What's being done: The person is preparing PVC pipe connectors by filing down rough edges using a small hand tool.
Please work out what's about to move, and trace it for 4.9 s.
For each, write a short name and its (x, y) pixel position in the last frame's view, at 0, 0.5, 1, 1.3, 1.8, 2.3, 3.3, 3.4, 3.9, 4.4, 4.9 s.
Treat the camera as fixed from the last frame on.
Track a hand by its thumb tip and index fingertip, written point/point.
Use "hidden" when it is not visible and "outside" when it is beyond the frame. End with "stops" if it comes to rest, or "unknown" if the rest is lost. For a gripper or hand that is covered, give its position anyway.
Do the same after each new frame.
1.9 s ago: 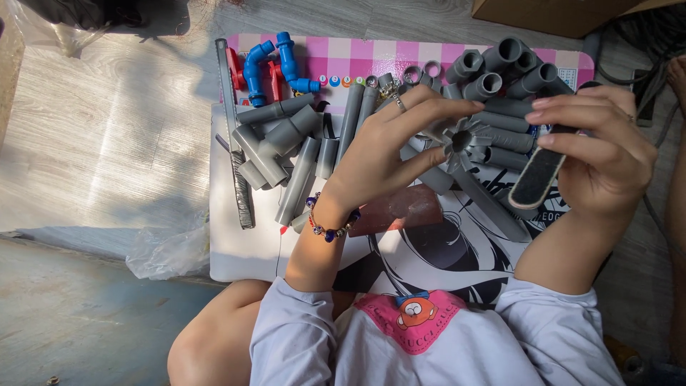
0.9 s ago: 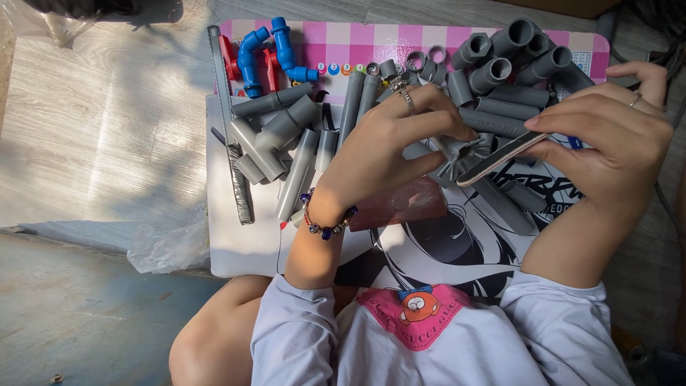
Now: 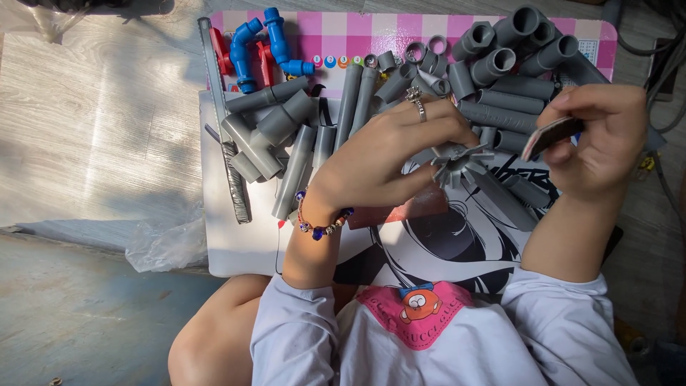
black nail file: (560, 131) (548, 129) (535, 112) (544, 108) (586, 110) (553, 99) (600, 88) (609, 93) (582, 97) (577, 95) (588, 116)
gray PVC pipe with flared fins: (459, 164) (459, 164) (457, 171) (455, 171) (455, 143) (463, 158) (469, 173) (471, 174) (463, 166) (470, 171) (472, 165)
left hand: (424, 171)/(468, 145) (426, 172)/(472, 148) (426, 180)/(471, 154) (423, 181)/(469, 155) (430, 161)/(465, 112) (437, 166)/(463, 137) (453, 177)/(471, 153) (450, 176)/(473, 152) (443, 176)/(465, 148) (443, 174)/(473, 145) (443, 172)/(473, 141)
right hand: (540, 158)/(564, 104) (530, 128)/(540, 132) (514, 113)/(517, 127) (519, 109)/(521, 121) (569, 91)/(577, 101) (528, 109)/(525, 119) (576, 90)/(574, 108) (577, 98)/(581, 117) (556, 95)/(558, 106) (565, 93)/(556, 104) (588, 107)/(574, 116)

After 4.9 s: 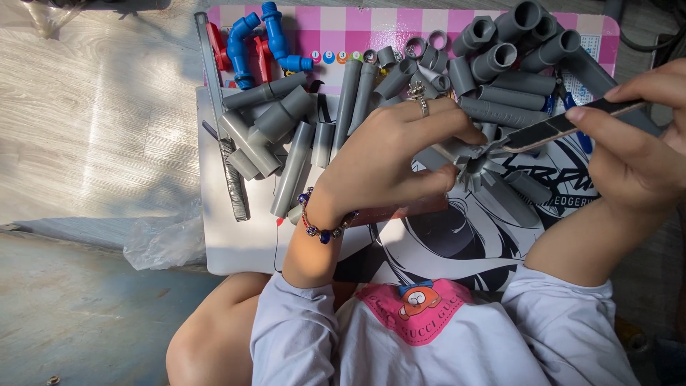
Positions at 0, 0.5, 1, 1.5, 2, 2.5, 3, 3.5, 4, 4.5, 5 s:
black nail file: (590, 115) (579, 121) (574, 120) (580, 115) (571, 113) (561, 133) (582, 120) (575, 123) (559, 134) (567, 174) (517, 156)
gray PVC pipe with flared fins: (473, 164) (472, 169) (466, 169) (470, 161) (464, 159) (452, 151) (461, 145) (458, 145) (455, 142) (456, 143) (462, 149)
left hand: (443, 171)/(474, 140) (448, 180)/(475, 146) (447, 184)/(475, 147) (447, 180)/(474, 136) (446, 176)/(473, 133) (447, 178)/(461, 126) (459, 167)/(467, 121) (454, 159)/(468, 118) (452, 156)/(463, 110) (458, 169)/(465, 116) (466, 173)/(475, 123)
right hand: (589, 106)/(576, 114) (583, 118)/(566, 121) (568, 120)/(555, 124) (561, 107)/(554, 122) (552, 100)/(546, 122) (535, 119)/(543, 125) (534, 118)/(542, 118) (533, 118)/(541, 123) (537, 137)/(544, 139) (563, 168)/(562, 146) (496, 139)/(524, 138)

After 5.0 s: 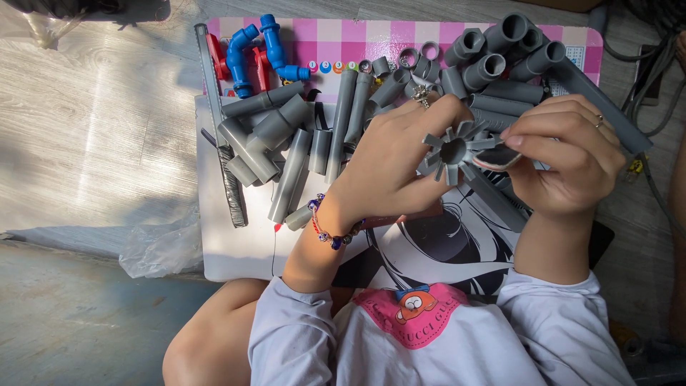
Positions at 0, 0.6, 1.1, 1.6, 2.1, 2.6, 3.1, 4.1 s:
gray PVC pipe with flared fins: (452, 151) (464, 157) (466, 157) (471, 155) (465, 153) (470, 151) (465, 154) (470, 151)
left hand: (457, 175)/(464, 126) (464, 172)/(471, 129) (470, 168)/(473, 132) (474, 169)/(477, 130) (471, 167)/(476, 129) (468, 168)/(475, 128) (461, 167)/(466, 124) (470, 165)/(473, 124)

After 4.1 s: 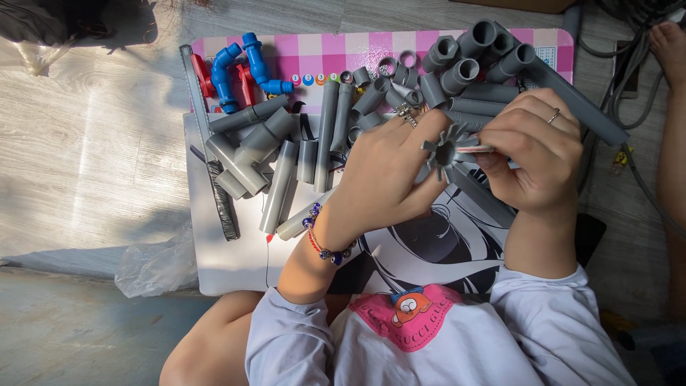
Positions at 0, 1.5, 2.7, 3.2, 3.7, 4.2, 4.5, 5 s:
gray PVC pipe with flared fins: (444, 153) (444, 150) (444, 147) (442, 146) (442, 146) (442, 145) (448, 148) (427, 141)
left hand: (445, 167)/(444, 128) (444, 167)/(447, 121) (453, 169)/(444, 126) (451, 168)/(440, 127) (449, 168)/(443, 129) (447, 170)/(446, 124) (457, 171)/(447, 129) (450, 165)/(436, 141)

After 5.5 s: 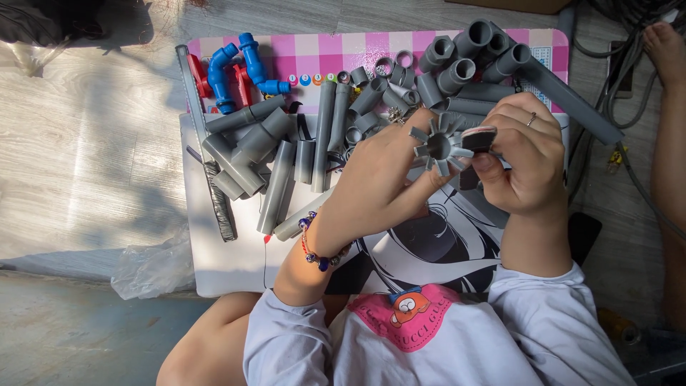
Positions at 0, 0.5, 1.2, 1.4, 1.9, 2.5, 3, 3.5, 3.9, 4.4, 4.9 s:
gray PVC pipe with flared fins: (437, 146) (433, 143) (429, 142) (437, 144) (433, 142) (434, 136) (435, 134) (432, 133) (441, 141) (422, 129) (426, 133)
left hand: (453, 170)/(439, 132) (449, 172)/(438, 125) (443, 169)/(432, 118) (450, 170)/(438, 128) (449, 169)/(435, 121) (447, 162)/(432, 113) (444, 162)/(435, 119) (447, 161)/(434, 125) (447, 166)/(438, 127) (441, 155)/(433, 139) (443, 160)/(437, 138)
right hand: (462, 149)/(469, 142) (454, 153)/(459, 145) (453, 152)/(456, 143) (462, 151)/(466, 141) (456, 152)/(458, 142) (458, 145)/(463, 141) (459, 147)/(464, 143) (460, 149)/(462, 140) (465, 147)/(468, 143) (466, 149)/(478, 155) (472, 149)/(472, 141)

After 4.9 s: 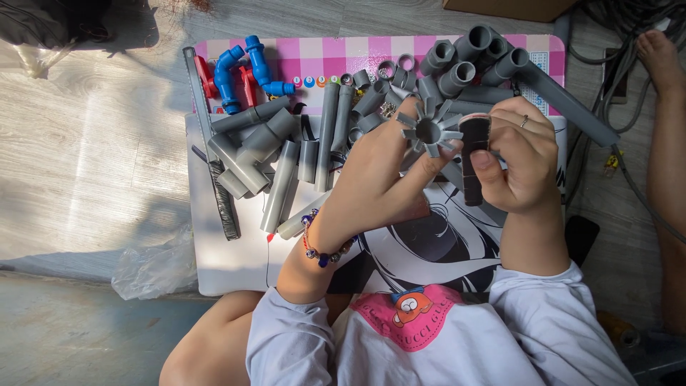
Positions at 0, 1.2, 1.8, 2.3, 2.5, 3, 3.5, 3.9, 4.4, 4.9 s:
black nail file: (473, 157) (475, 156) (479, 166) (564, 181) (556, 229) (616, 192) (541, 141) (486, 149) (474, 155) (478, 147)
gray PVC pipe with flared fins: (428, 131) (439, 140) (445, 148) (436, 174) (440, 196) (430, 185) (435, 162) (443, 145) (444, 158) (443, 156)
left hand: (444, 157)/(438, 136) (456, 164)/(441, 130) (455, 174)/(441, 129) (453, 203)/(443, 164) (462, 228)/(457, 196) (446, 217)/(444, 166) (448, 200)/(453, 138) (433, 172)/(440, 123) (425, 175)/(454, 129) (427, 175)/(461, 127)
right hand: (472, 147)/(471, 140) (472, 147)/(472, 139) (476, 157)/(476, 152) (566, 187)/(553, 169) (562, 237)/(547, 222) (639, 200)/(601, 179) (541, 146)/(532, 137) (481, 151)/(499, 137) (468, 136)/(483, 137) (476, 129)/(488, 134)

